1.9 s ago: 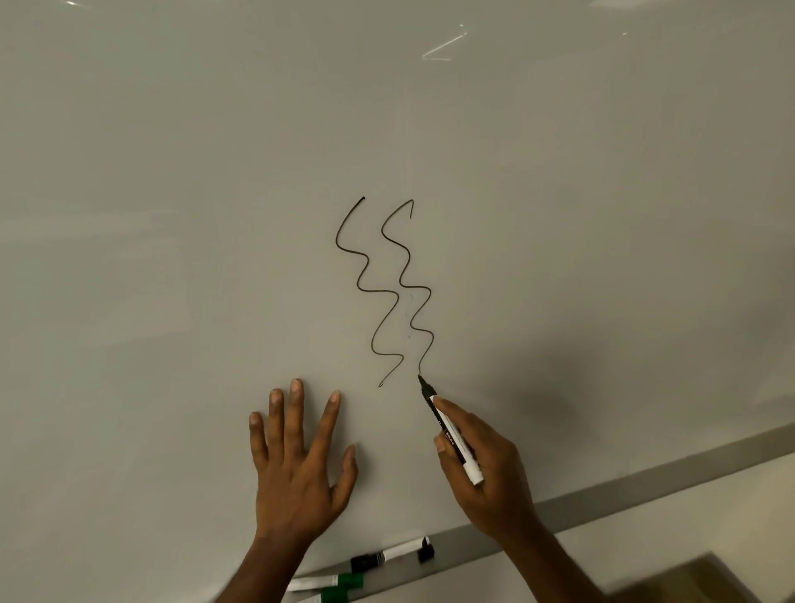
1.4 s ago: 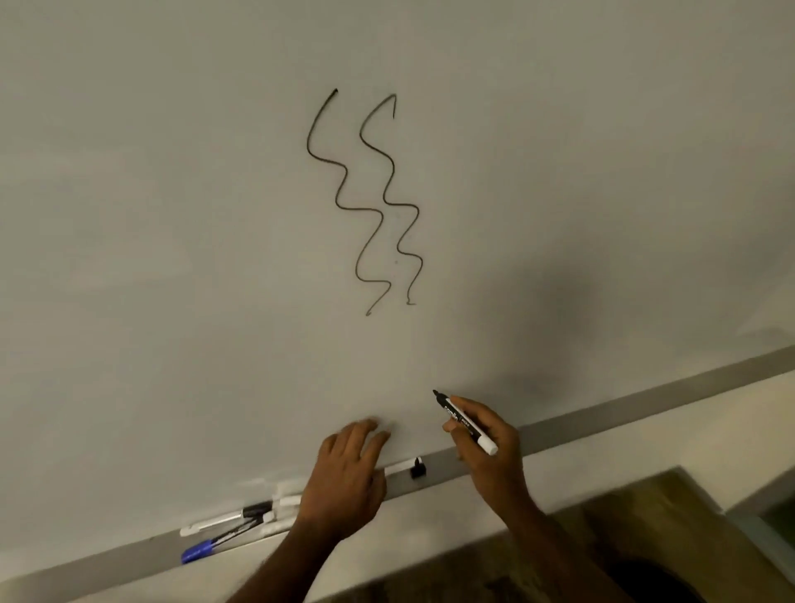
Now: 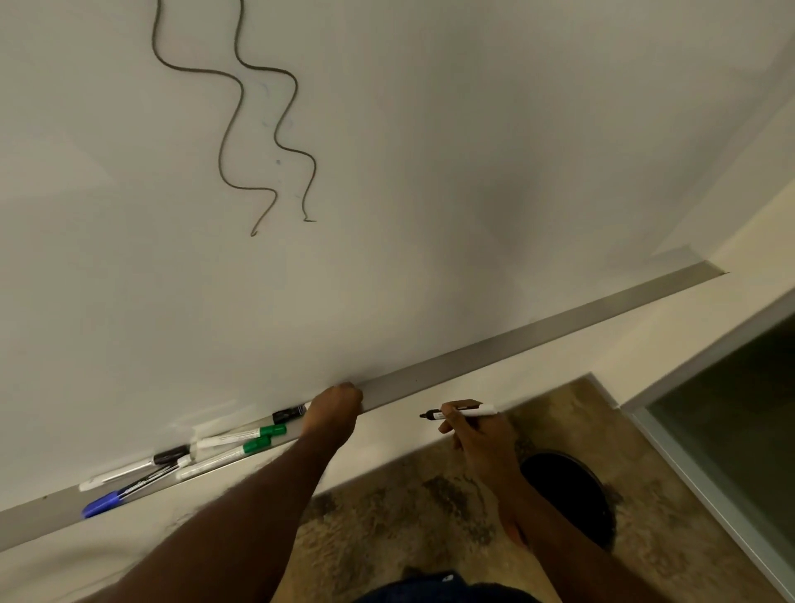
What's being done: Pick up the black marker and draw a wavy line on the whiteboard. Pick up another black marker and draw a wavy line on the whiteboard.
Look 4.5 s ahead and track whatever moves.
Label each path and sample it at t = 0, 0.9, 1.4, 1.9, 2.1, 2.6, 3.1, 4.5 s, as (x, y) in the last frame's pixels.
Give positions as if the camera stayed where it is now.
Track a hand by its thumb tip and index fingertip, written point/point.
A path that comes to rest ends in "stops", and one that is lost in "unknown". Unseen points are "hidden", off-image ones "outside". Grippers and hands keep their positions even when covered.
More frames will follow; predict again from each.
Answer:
black marker with black-and-white barrel: (458, 412) (430, 389) (436, 393) (425, 387) (423, 382) (418, 384) stops
black marker cap: hidden (366, 393) (395, 398) (397, 394) (395, 389) (397, 392) stops
left hand: (351, 404)/(357, 405) (385, 399)/(386, 375) (395, 397)/(405, 395) (395, 399)/(405, 395) (397, 392)/(404, 386) (388, 389)/(398, 391) (381, 391)/(386, 390) (229, 461)/(233, 455)
right hand: (447, 409)/(444, 412) (426, 379)/(416, 387) (433, 385)/(422, 396) (438, 375)/(446, 374) (442, 375)/(447, 370) (437, 378)/(436, 377) (429, 379)/(430, 375) (318, 408)/(318, 408)

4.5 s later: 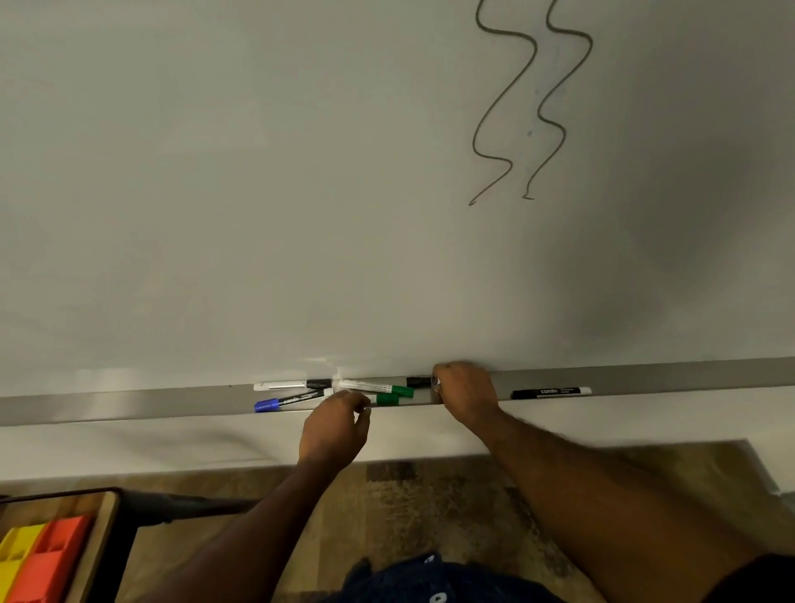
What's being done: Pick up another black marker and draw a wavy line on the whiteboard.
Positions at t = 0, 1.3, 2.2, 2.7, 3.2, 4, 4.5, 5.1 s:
black marker with white barrel: (437, 382) (464, 392) (457, 401) (458, 411) (469, 418) (492, 398) (517, 361) (552, 282)
black marker cap: (419, 382) (450, 382) (449, 388) (452, 395) (437, 387) (449, 390) (452, 400) (455, 405)
left hand: (367, 404)/(369, 400) (449, 365)/(459, 386) (441, 368)/(461, 391) (443, 380)/(460, 390) (421, 369)/(440, 381) (454, 392)/(454, 387) (441, 396)/(445, 398) (431, 364)/(434, 350)
right hand: (445, 382)/(443, 382) (455, 388)/(447, 390) (452, 392)/(441, 386) (455, 403)/(446, 391) (459, 415)/(451, 422) (489, 391)/(482, 397) (515, 359)/(519, 343) (596, 269)/(581, 228)

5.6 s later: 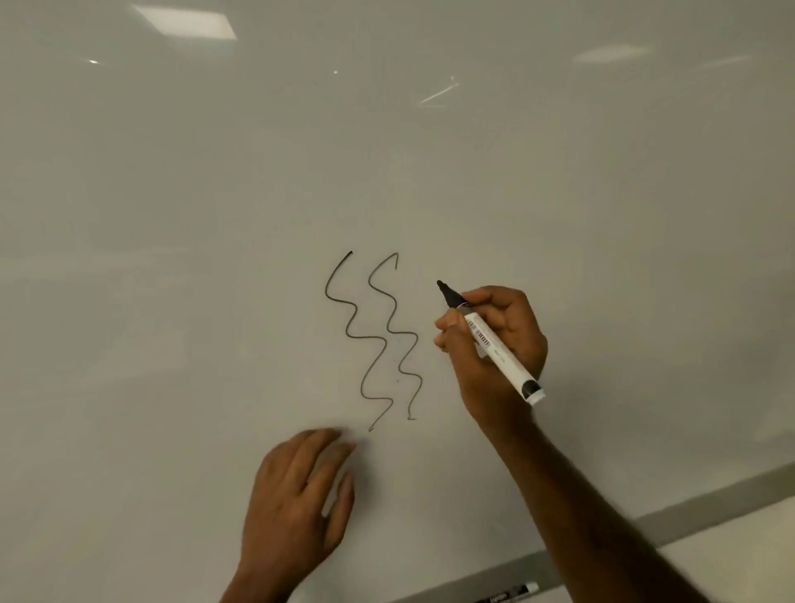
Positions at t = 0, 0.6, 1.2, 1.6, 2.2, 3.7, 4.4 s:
black marker with white barrel: (492, 343) (470, 324) (490, 417) (493, 439) (512, 298) (550, 453) outside
left hand: (348, 472)/(347, 442) (320, 360)/(286, 305) (332, 395)/(304, 345) (332, 399)/(306, 349) (329, 402)/(304, 353) (344, 428)/(325, 385) outside/(399, 597)
right hand: (449, 310)/(464, 299) (437, 292)/(451, 282) (461, 382)/(473, 385) (460, 405)/(472, 413) (478, 266)/(491, 265) (510, 431)/(518, 433) (461, 601)/(467, 602)

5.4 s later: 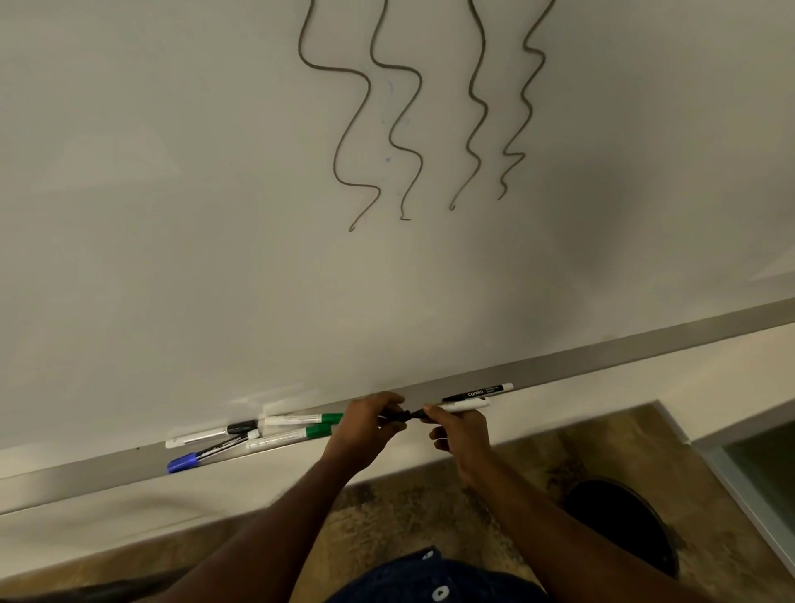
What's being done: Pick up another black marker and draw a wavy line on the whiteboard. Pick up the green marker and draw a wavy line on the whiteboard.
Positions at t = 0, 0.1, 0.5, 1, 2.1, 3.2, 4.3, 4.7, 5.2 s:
black marker with white barrel: (452, 408) (450, 407) (442, 398) (432, 405) (423, 401) (415, 406) stops
black marker cap: (397, 415) (399, 416) (401, 412) (396, 409) (393, 404) (387, 409) (386, 412) (373, 420) (373, 420)
left hand: (402, 423)/(403, 398) (407, 422)/(407, 397) (412, 413)/(419, 405) (403, 406)/(414, 406) (406, 403)/(410, 396) (392, 408)/(393, 404) (391, 409)/(389, 405) (365, 410)/(365, 394) (296, 452)/(295, 433)
right hand: (427, 407)/(431, 410) (425, 407)/(427, 409) (420, 404)/(423, 409) (456, 381)/(443, 395) (430, 394)/(434, 396) (425, 400)/(424, 396) (439, 405)/(441, 402) (469, 401)/(460, 383) (361, 424)/(353, 411)

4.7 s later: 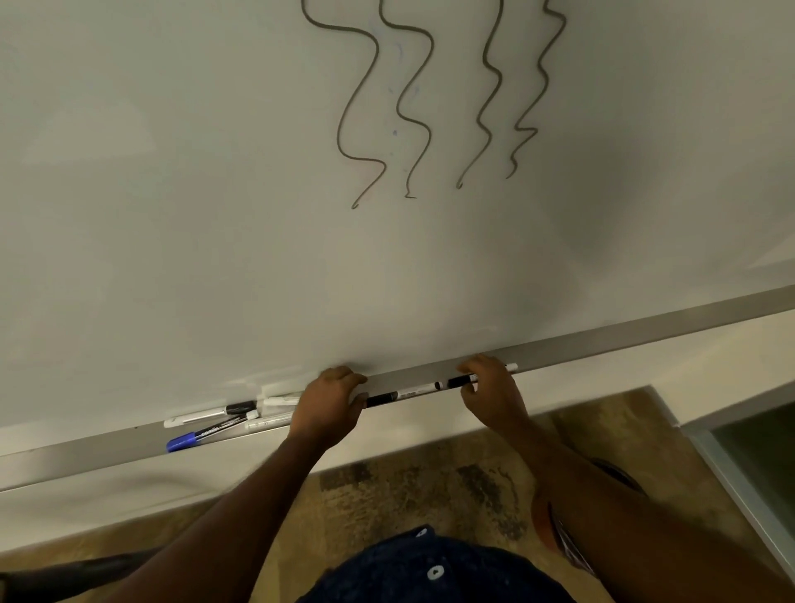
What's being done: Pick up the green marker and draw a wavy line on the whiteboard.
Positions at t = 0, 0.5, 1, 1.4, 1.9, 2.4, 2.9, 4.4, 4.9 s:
green marker with white barrel: (272, 421) (272, 421) (278, 427) (268, 405) (319, 424) (342, 410) (351, 411) (374, 410) (360, 393)
green marker cap: (317, 411) (317, 411) (313, 417) (304, 385) (314, 379) hidden hidden (308, 411) (316, 417)
left hand: (364, 393)/(364, 377) (294, 434)/(294, 415) (290, 426)/(292, 409) (290, 409)/(288, 404) (307, 371)/(315, 375) (341, 372)/(347, 391) (354, 377)/(358, 398) (321, 410)/(317, 401) (314, 410)/(315, 397)
right hand: (468, 385)/(460, 367) (360, 406)/(352, 394) (319, 423)/(315, 402) (310, 397)/(322, 391) (323, 384)/(315, 394) (342, 391)/(336, 400) (349, 397)/(346, 408) (370, 398)/(367, 397) (366, 374)/(364, 373)

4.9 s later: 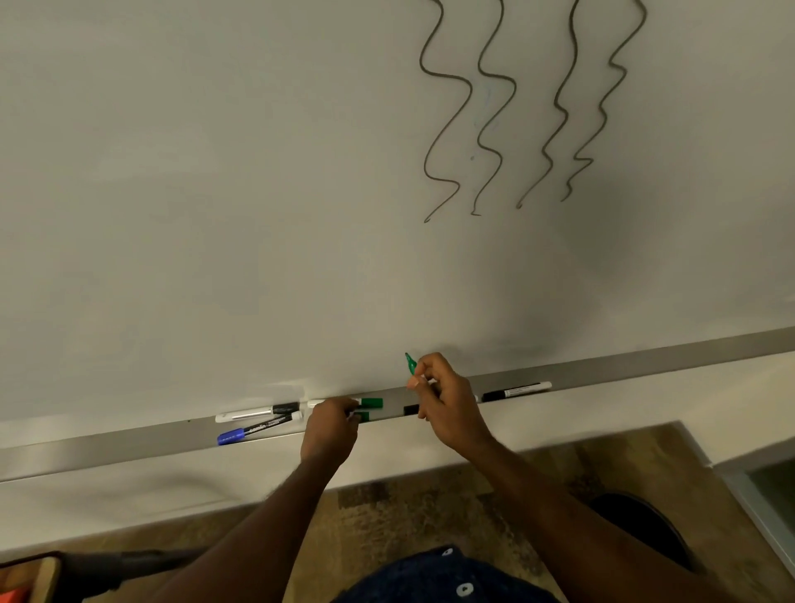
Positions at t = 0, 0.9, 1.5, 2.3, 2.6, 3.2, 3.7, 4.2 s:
green marker with white barrel: (425, 384) (416, 238) (389, 140) (363, 86) (320, 108) (393, 254) (405, 284) (423, 333)
green marker cap: (361, 416) (321, 412) stops
left hand: (356, 412)/(356, 400) (312, 217)/(271, 139) (288, 156)/(227, 51) (255, 132)/(188, 23) (259, 144)/(189, 35) (276, 196)/(220, 109) (298, 238)/(240, 163) (332, 365)/(334, 339)
right hand: (414, 376)/(413, 375) (379, 202)/(386, 162) (344, 91)/(352, 54) (324, 38)/(334, 14) (284, 66)/(291, 33) (362, 230)/(370, 212) (373, 262)/(384, 257) (392, 337)/(393, 330)

